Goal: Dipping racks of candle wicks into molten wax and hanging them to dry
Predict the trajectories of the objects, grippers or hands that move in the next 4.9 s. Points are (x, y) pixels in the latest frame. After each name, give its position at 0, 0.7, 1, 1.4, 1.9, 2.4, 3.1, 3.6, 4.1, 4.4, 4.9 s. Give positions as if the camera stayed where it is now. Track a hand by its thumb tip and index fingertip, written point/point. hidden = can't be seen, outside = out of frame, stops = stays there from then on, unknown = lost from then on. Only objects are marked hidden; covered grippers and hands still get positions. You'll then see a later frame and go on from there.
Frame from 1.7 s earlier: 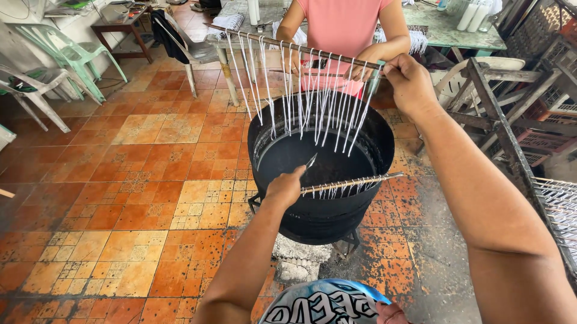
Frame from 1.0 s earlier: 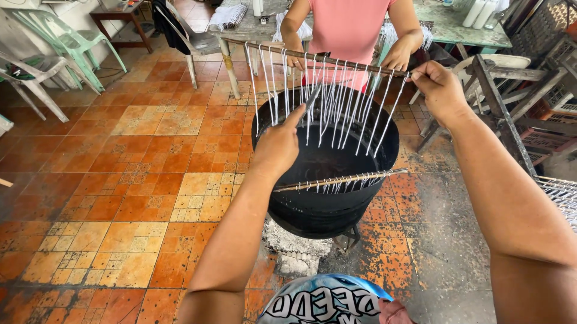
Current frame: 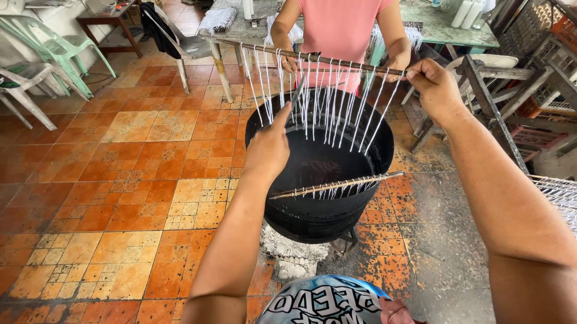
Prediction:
wooden rod with white candle wicks: (312, 58) (311, 61) (314, 74) (317, 82) (317, 82) (317, 79) (319, 69) (327, 69) (332, 71) (334, 68) (366, 80)
wax-coated metal knife: (297, 94) (289, 165) (264, 98) (271, 94) (270, 96) (269, 100) (283, 140) (265, 138) (277, 116) (284, 155) (252, 81)
left hand: (284, 133)/(288, 102) (278, 187)/(287, 169) (252, 135)/(257, 107) (257, 127)/(266, 100) (257, 129)/(265, 100) (254, 132)/(260, 105) (261, 162)/(279, 142) (243, 164)/(260, 141) (265, 138)/(272, 121) (263, 177)/(279, 158) (253, 126)/(251, 95)
right hand: (410, 72)/(409, 80) (414, 79)/(409, 82) (409, 94)/(406, 94) (409, 100)/(405, 99) (408, 100)/(404, 98) (409, 101)/(405, 99) (417, 87)/(414, 93) (424, 89)/(422, 94) (430, 91)/(428, 96) (436, 91)/(435, 97) (468, 105)/(466, 111)

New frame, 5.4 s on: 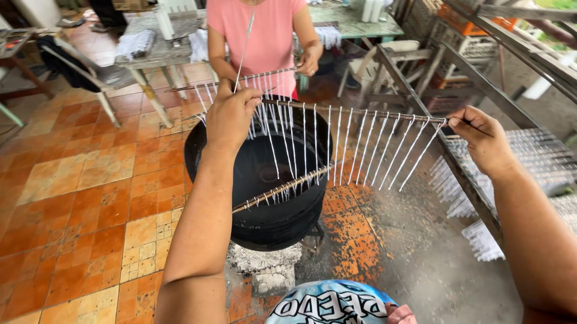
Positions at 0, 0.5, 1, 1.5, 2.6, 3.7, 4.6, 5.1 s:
wooden rod with white candle wicks: (320, 108) (385, 151) (478, 200) outside outside outside outside outside
wax-coated metal knife: (243, 54) (314, 75) (431, 104) (556, 115) outside outside outside outside
left hand: (259, 101)/(261, 95) (311, 128)/(313, 123) (403, 160)/(406, 158) (500, 177)/(501, 171) outside (538, 178)/(550, 168) outside outside
right hand: (451, 122)/(448, 123) (532, 207)/(528, 208) outside outside outside outside outside outside

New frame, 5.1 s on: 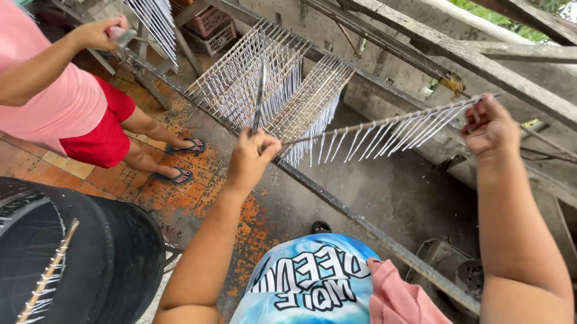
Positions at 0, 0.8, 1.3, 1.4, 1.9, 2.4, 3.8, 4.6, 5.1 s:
wooden rod with white candle wicks: (370, 125) (323, 124) (319, 124) (318, 125) (319, 113) (319, 113) hidden hidden hidden
wax-coated metal knife: (260, 97) (255, 150) (249, 155) (249, 155) (238, 159) outside (7, 306) outside outside
wooden rod with white candle wicks: (47, 274) (47, 274) (47, 274) (47, 274) (47, 274) (47, 274) (77, 277) (50, 272) (68, 271)
left hand: (278, 146)/(274, 148) (283, 168)/(280, 168) (281, 166)/(277, 166) (281, 166)/(277, 166) (252, 181)/(233, 171) outside outside/(7, 316) outside outside
right hand: (484, 94)/(483, 103) (359, 81)/(362, 78) (354, 82)/(355, 79) (354, 82)/(355, 79) (365, 81)/(368, 78) (223, 287)/(220, 288) outside/(15, 308) outside/(7, 307) (47, 232)/(35, 235)

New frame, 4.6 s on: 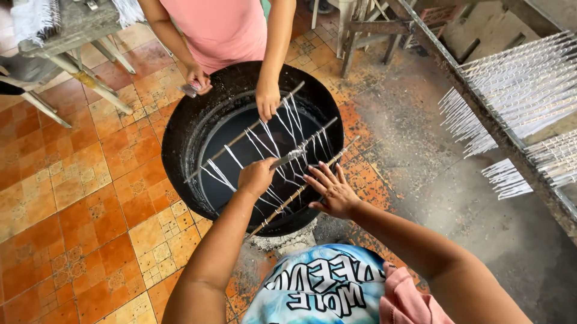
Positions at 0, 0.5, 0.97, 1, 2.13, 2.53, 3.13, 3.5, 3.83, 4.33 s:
wax-coated metal knife: (288, 157) (293, 161) (280, 145) (277, 141) (189, 27) (108, 42) (148, 206) outside outside outside
wooden rod with white candle wicks: (281, 163) (285, 169) (277, 151) (273, 147) (188, 33) (126, 41) (175, 149) (240, 221) (287, 252) (261, 269)
left hand: (273, 168)/(278, 160) (279, 172)/(284, 163) (268, 159)/(271, 149) (266, 158)/(269, 148) (172, 55)/(173, 51) (108, 64)/(106, 56) (126, 236)/(123, 224) outside outside outside
right hand: (307, 207)/(304, 175) (327, 133)/(316, 130) (313, 132)/(299, 123) (310, 148)/(297, 137) (298, 211)/(292, 185) (291, 212)/(287, 185) (362, 197)/(362, 145) (463, 311)/(448, 286) outside outside

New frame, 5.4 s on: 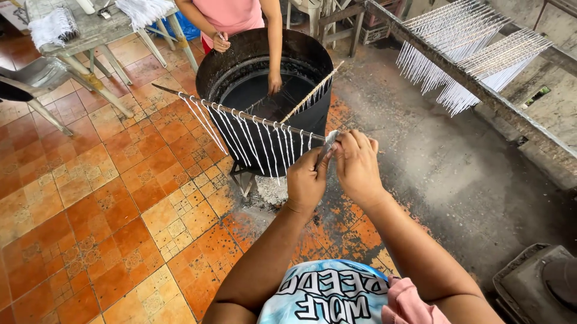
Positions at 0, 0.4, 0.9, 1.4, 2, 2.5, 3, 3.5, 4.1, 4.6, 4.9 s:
wax-coated metal knife: (326, 147) (318, 151) (157, 170) (213, 161) (201, 161) (221, 160) (211, 157) (226, 158) (233, 163) (248, 161) (240, 160)
wooden rod with white candle wicks: (248, 117) (243, 117) (254, 120) (279, 138) (286, 139) (284, 141) (283, 140) (281, 142) (276, 143) (260, 142) (252, 140)
left hand: (332, 152)/(330, 155) (311, 156)/(312, 133) (192, 158)/(182, 139) (228, 165)/(213, 140) (225, 163)/(209, 138) (239, 167)/(228, 139) (233, 164)/(220, 136) (243, 167)/(233, 139) (248, 171)/(239, 141) (260, 173)/(254, 143) (253, 172)/(248, 146)
right hand: (335, 143)/(337, 143) (338, 142)/(335, 139) (362, 130)/(357, 129) (387, 136)/(381, 135) (391, 140)/(387, 138) (388, 140)/(384, 139) (388, 140)/(384, 139) (386, 141)/(381, 140) (382, 140)/(377, 139) (367, 134)/(360, 136) (358, 132)/(350, 134)

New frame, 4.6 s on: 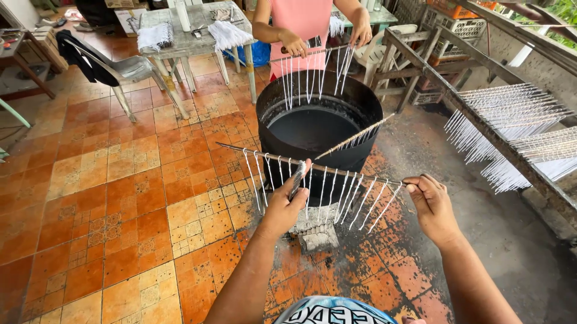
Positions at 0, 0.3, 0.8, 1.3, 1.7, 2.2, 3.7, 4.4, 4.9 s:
wax-coated metal knife: (297, 179) (291, 176) (271, 175) (289, 179) (277, 220) (280, 192) (209, 155) (219, 163) (220, 165)
wooden rod with white candle wicks: (311, 166) (304, 163) (306, 149) (300, 149) (294, 139) (294, 142) (296, 171) (290, 172) (288, 176)
left hand: (304, 193)/(306, 165) (298, 190)/(300, 166) (270, 201)/(271, 189) (282, 205)/(281, 197) (269, 237)/(271, 233) (276, 226)/(270, 197) (230, 188)/(227, 154) (236, 196)/(235, 162) (237, 197)/(237, 163)
right hand: (411, 184)/(403, 184) (403, 180)/(395, 180) (400, 171)/(393, 171) (391, 167)/(384, 167) (391, 160)/(384, 159) (380, 162)/(375, 162) (394, 186)/(385, 187) (385, 186)/(377, 187) (382, 186)/(374, 187)

